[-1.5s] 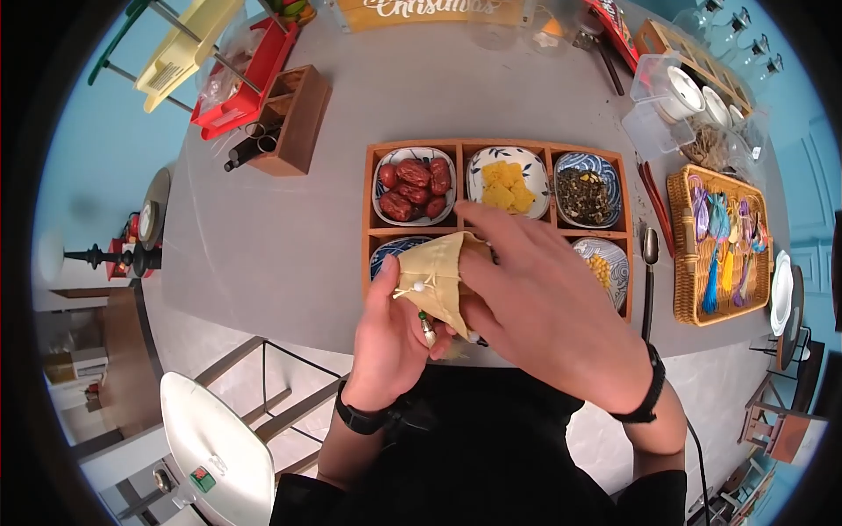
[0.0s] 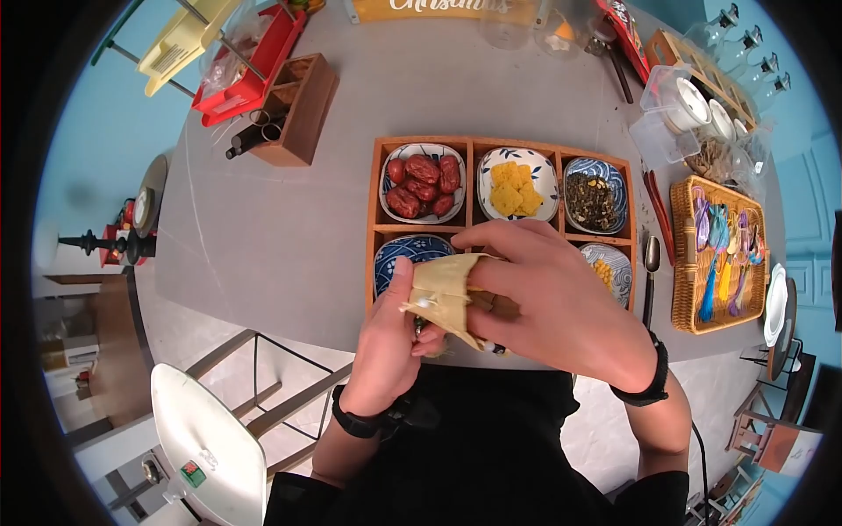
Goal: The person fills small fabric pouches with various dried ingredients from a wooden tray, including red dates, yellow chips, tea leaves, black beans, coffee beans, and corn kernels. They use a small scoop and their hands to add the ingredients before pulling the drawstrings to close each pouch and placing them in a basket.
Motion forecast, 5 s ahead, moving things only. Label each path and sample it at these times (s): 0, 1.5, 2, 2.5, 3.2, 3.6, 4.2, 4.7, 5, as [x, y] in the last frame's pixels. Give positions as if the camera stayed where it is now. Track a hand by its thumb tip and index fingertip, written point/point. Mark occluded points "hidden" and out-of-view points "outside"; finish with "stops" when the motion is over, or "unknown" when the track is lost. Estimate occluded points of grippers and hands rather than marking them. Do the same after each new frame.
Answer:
yellow drawstring pouch: [443, 295] [484, 309] [210, 292] [275, 230] [250, 230] stops
beige pouch with blue and red print: [755, 242] [755, 242] hidden hidden [757, 253] [780, 263] [677, 317] [588, 344] [575, 335]
left hand: [400, 259]/[449, 282] [434, 309]/[433, 302] [182, 278]/[193, 247] [298, 250]/[264, 216] [247, 245]/[248, 217] [273, 294]/[281, 245] [649, 375]/[646, 304] [574, 337]/[590, 321] [565, 319]/[582, 294]
right hand: [487, 316]/[472, 290] [530, 311]/[509, 299] [625, 331]/[616, 297] [703, 358]/[698, 342] [757, 249]/[758, 252] [775, 267]/[776, 271] [663, 338]/[674, 336] [599, 355]/[608, 322] [599, 342]/[614, 311]

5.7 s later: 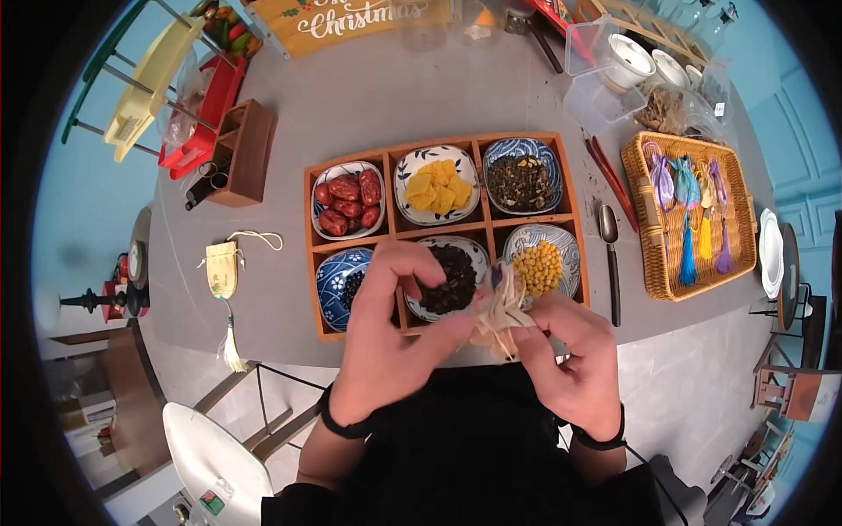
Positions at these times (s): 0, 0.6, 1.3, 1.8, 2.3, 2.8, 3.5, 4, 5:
beige pouch with blue and red print: [500, 313] [480, 305] [444, 315] [383, 345] [331, 349] [315, 343] [314, 328] [293, 331] [276, 321]
dried red date: hidden hidden hidden hidden hidden [315, 321] [302, 309] [302, 329] hidden
left hand: [456, 308]/[436, 277] [438, 304]/[425, 292] [428, 323]/[428, 331] [338, 313]/[376, 310] [313, 298]/[341, 304] [303, 315]/[316, 304] [281, 311]/[304, 299] [276, 313]/[306, 307] [269, 322]/[276, 301]
right hand: [518, 334]/[527, 334] [519, 328]/[529, 324] [472, 342]/[479, 314] [405, 379]/[414, 346] [356, 376]/[346, 355] [307, 373]/[294, 347] [300, 279]/[290, 254] [320, 346]/[301, 318] [291, 344]/[295, 307]

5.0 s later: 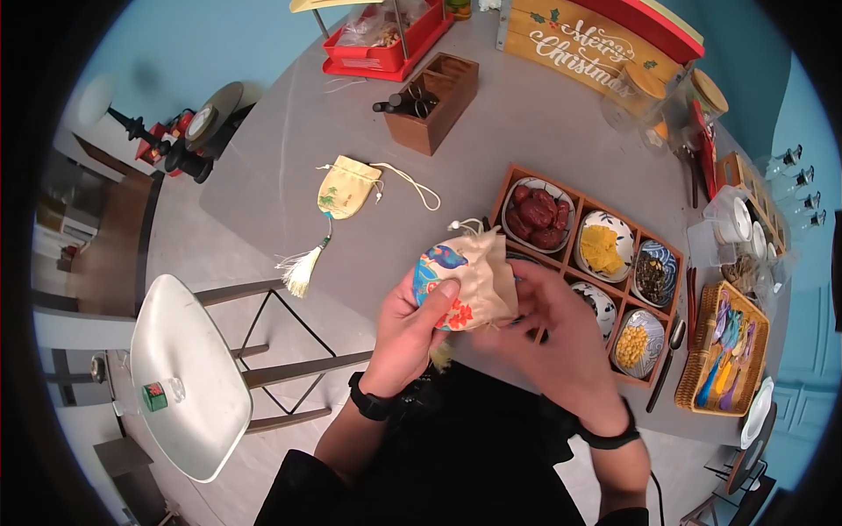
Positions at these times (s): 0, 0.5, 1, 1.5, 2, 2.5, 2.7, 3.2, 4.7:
beige pouch with blue and red print: [463, 283] [445, 324] [378, 279] [344, 183] [352, 182] [357, 174] [354, 186] stops
pink and purple pouch with purple tassel: [750, 340] [750, 340] [750, 340] [750, 340] [750, 340] [750, 340] [750, 340] [744, 343] [589, 381]
left hand: [447, 278]/[457, 262] [440, 319]/[443, 312] [355, 264]/[363, 248] [331, 175]/[330, 176] [358, 213]/[342, 184] [335, 201]/[321, 178] [325, 199]/[323, 203] [420, 250]/[415, 247] [585, 378]/[601, 367]
right hand: [493, 315]/[502, 282] [475, 325]/[481, 300] [534, 334]/[539, 301] [646, 391]/[640, 377] [711, 407]/[710, 395] [722, 408]/[718, 414] [750, 385]/[758, 368] [744, 345]/[744, 353] [613, 405]/[616, 383]

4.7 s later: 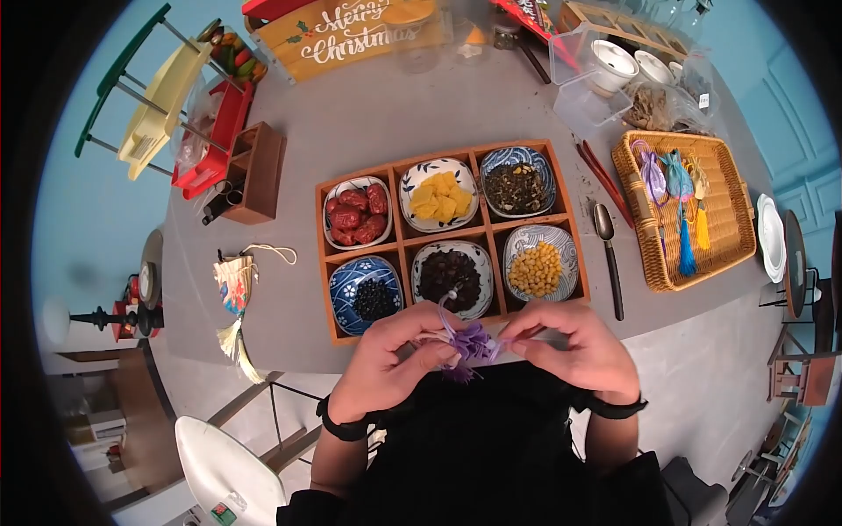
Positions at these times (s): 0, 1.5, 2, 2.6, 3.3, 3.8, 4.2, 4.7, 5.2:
pink and purple pouch with purple tassel: [467, 346] [517, 321] [528, 325] [551, 302] [551, 295] [539, 284] [531, 231] [490, 229] [484, 186]
left hand: [448, 349]/[460, 330] [502, 325]/[489, 327] [514, 311]/[496, 308] [524, 344]/[540, 329] [534, 330]/[519, 315] [522, 295]/[515, 282] [545, 289]/[499, 189] [510, 281]/[497, 209] [474, 223]/[476, 186]
right hand: [514, 358]/[505, 332] [535, 326]/[557, 312] [557, 310]/[572, 299] [571, 287]/[560, 255] [574, 255]/[568, 222] [555, 296]/[543, 272] [551, 259]/[532, 267] [571, 291]/[578, 253] [631, 283]/[640, 243]

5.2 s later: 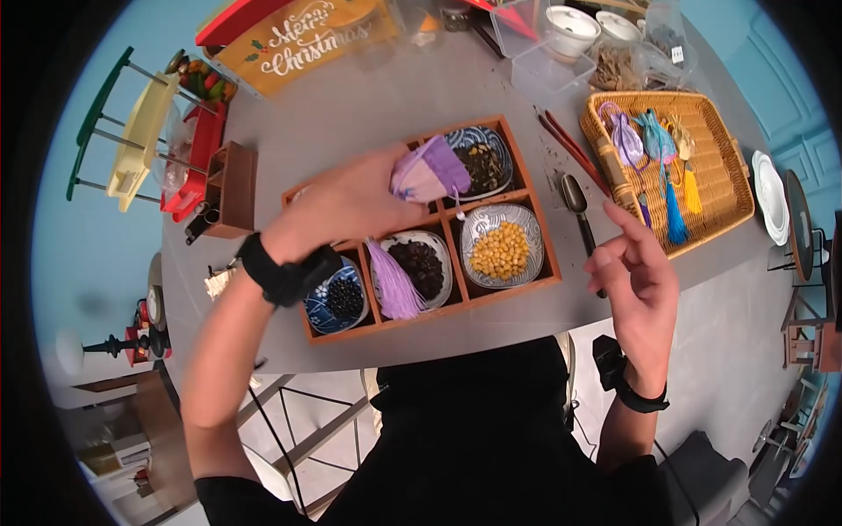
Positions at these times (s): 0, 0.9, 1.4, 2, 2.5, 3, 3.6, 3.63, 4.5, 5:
pink and purple pouch with purple tassel: [429, 172] [453, 154] [448, 150] [446, 150] [447, 148] [454, 145] [447, 147] [445, 147] [440, 148] [441, 154]
metal scoop with black handle: [583, 224] [583, 224] [619, 223] [548, 166] [533, 156] [529, 149] [539, 164] [539, 163] [523, 167] [543, 174]
left hand: [417, 212]/[420, 174] [413, 166]/[415, 129] [414, 170]/[429, 137] [410, 175]/[437, 144] [405, 162]/[430, 130] [412, 162]/[434, 133] [404, 164]/[413, 141] [406, 163]/[414, 140] [411, 167]/[414, 143] [405, 173]/[412, 145]
right hand: [595, 258]/[602, 212] [613, 273]/[620, 252] [609, 273]/[618, 274] [553, 174]/[540, 178] [542, 162]/[530, 153] [532, 154]/[519, 141] [557, 173]/[555, 158] [556, 173]/[554, 158] [546, 172]/[540, 157] [561, 175]/[561, 164]

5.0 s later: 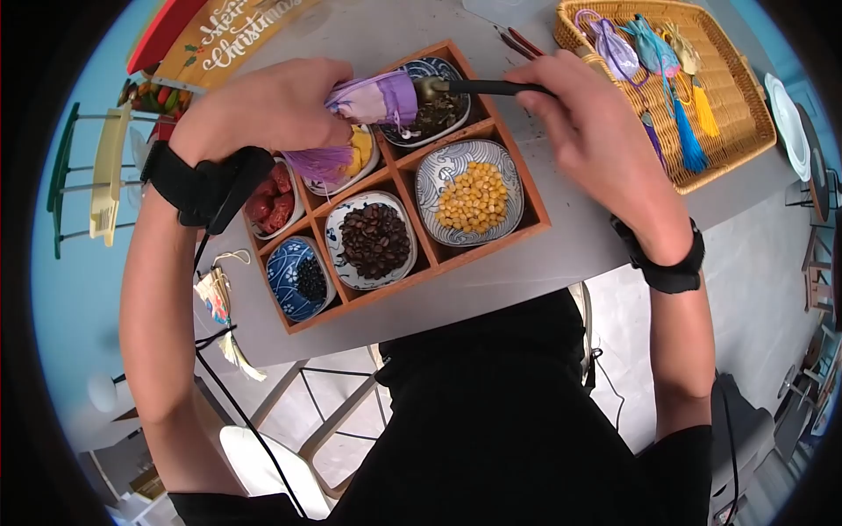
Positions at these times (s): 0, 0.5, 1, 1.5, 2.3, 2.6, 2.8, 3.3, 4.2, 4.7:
metal scoop with black handle: [474, 87] [453, 80] [464, 80] [454, 79] [477, 87] [475, 86] [480, 91] [478, 85] stops
left hand: [331, 132]/[340, 98] [328, 125]/[344, 79] [319, 116]/[335, 79] [327, 120]/[345, 82] [313, 127]/[337, 95] [332, 127]/[348, 98] [331, 136]/[343, 97] [326, 135]/[330, 94] [327, 135]/[331, 104] [326, 143]/[328, 106]
right hand: [523, 91]/[522, 77] [498, 77]/[480, 66] [514, 80]/[498, 69] [496, 85]/[475, 61] [526, 92]/[511, 76] [526, 94]/[507, 75] [526, 101]/[509, 85] [518, 92]/[503, 83] [541, 98]/[520, 72] [545, 86]/[526, 67]

